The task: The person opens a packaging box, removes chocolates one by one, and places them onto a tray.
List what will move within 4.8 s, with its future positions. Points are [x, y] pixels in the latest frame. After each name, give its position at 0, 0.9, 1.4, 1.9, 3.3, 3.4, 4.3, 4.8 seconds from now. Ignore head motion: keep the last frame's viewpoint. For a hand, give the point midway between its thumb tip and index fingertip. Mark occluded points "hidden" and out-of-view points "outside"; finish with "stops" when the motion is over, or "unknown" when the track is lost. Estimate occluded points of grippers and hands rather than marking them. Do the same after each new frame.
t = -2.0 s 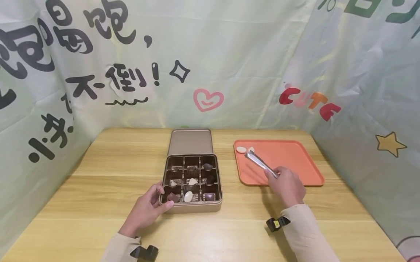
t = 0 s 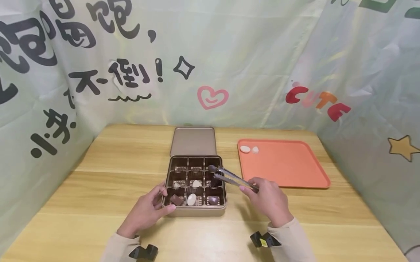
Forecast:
metal tongs: [236, 180] [225, 162] [218, 160] [216, 163] [247, 135] [251, 134] [280, 143] [281, 149]
dark oval chocolate: [212, 168] [212, 168] [212, 168] [213, 168] [233, 138] [239, 136] [268, 142] [269, 149]
right hand: [247, 188] [234, 166] [231, 156] [229, 157] [260, 140] [266, 140] [294, 148] [294, 157]

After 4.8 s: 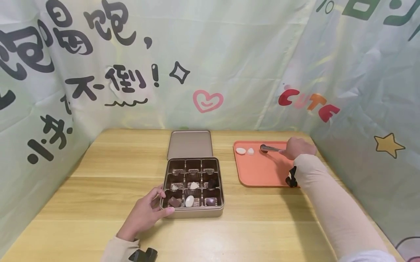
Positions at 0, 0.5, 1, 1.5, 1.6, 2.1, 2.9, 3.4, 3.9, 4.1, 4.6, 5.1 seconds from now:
metal tongs: [275, 149] [276, 148] [271, 145] [260, 143] [258, 143] [246, 145] [217, 169] [206, 173] [198, 176] [198, 177] [199, 175] [202, 168]
white chocolate piece: [194, 186] [194, 186] [194, 186] [194, 186] [194, 186] [194, 186] [194, 186] [194, 186] [192, 183] [191, 182] [193, 180] [194, 175]
right hand: [288, 157] [288, 154] [284, 151] [273, 151] [272, 151] [259, 154] [230, 172] [219, 172] [211, 166] [210, 166] [212, 166] [215, 165]

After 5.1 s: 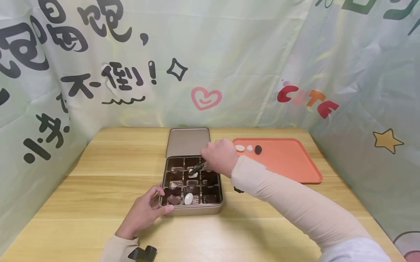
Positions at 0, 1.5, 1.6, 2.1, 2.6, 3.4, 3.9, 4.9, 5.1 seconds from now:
metal tongs: [200, 166] [257, 141] [261, 142] [276, 144] [281, 147] [280, 143] [266, 140] [218, 159] [207, 164]
white chocolate piece: [193, 173] [243, 145] [249, 145] [264, 145] [269, 148] stops
right hand: [214, 162] [271, 147] [275, 148] [288, 151] [294, 153] [293, 152] [279, 151] [231, 162] [221, 166]

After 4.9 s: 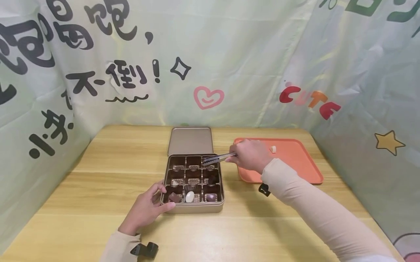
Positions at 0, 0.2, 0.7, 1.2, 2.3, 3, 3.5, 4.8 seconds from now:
metal tongs: [220, 158] [209, 163] [192, 168] [181, 174] [188, 164] [217, 148] [246, 145] [295, 150]
white chocolate piece: [175, 183] [175, 183] [175, 183] [175, 183] [178, 169] [202, 150] [232, 143] [283, 145]
right hand: [233, 161] [223, 164] [206, 167] [193, 168] [200, 160] [230, 152] [259, 152] [307, 160]

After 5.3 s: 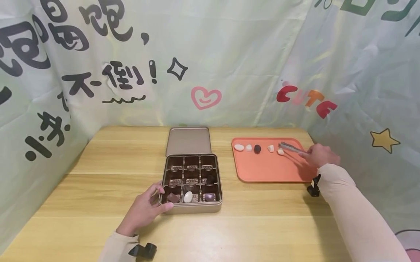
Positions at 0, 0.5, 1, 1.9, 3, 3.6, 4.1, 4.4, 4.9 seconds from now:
metal tongs: [295, 149] [278, 146] [253, 148] [225, 164] [209, 170] [215, 170] [224, 160] [232, 159] [249, 154]
dark angular chocolate: [211, 179] [211, 179] [211, 179] [211, 179] [209, 178] [209, 176] [209, 168] [214, 162] [232, 146]
right hand: [307, 158] [289, 153] [267, 153] [240, 164] [220, 162] [230, 159] [236, 161] [245, 164] [260, 162]

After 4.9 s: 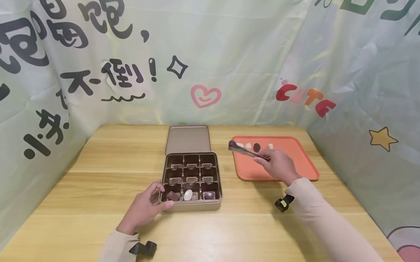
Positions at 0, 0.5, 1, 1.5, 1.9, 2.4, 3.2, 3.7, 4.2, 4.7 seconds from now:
metal tongs: [249, 152] [278, 149] [298, 153] [302, 156] [301, 157] [296, 150] [258, 153] [237, 156] [222, 165] [205, 173]
dark angular chocolate: [232, 145] [267, 137] [289, 142] [294, 148] [292, 151] stops
right hand: [259, 161] [290, 158] [310, 162] [315, 166] [315, 167] [307, 159] [270, 159] [249, 161] [236, 166] [220, 173]

